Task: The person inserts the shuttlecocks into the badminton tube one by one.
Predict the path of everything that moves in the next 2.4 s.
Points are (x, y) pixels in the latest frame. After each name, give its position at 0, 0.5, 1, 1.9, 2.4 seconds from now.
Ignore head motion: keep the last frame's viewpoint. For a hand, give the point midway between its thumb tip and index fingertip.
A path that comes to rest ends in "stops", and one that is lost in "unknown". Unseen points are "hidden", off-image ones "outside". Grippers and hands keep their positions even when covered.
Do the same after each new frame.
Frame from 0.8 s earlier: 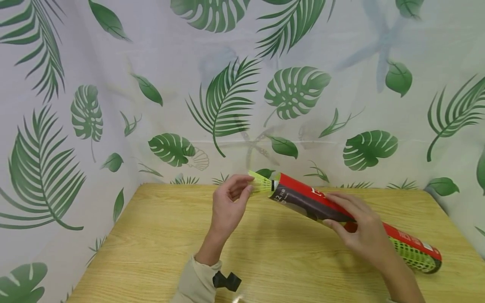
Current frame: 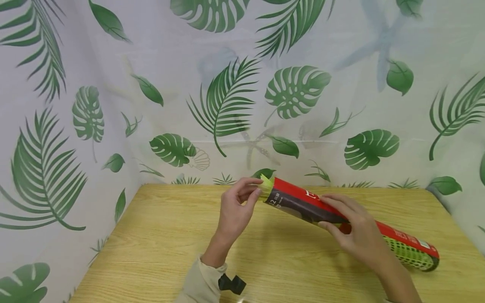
red and black badminton tube: (352, 224) (353, 224) (351, 225) (352, 225) (344, 233)
right hand: (319, 207) (318, 207) (316, 208) (317, 208) (306, 209)

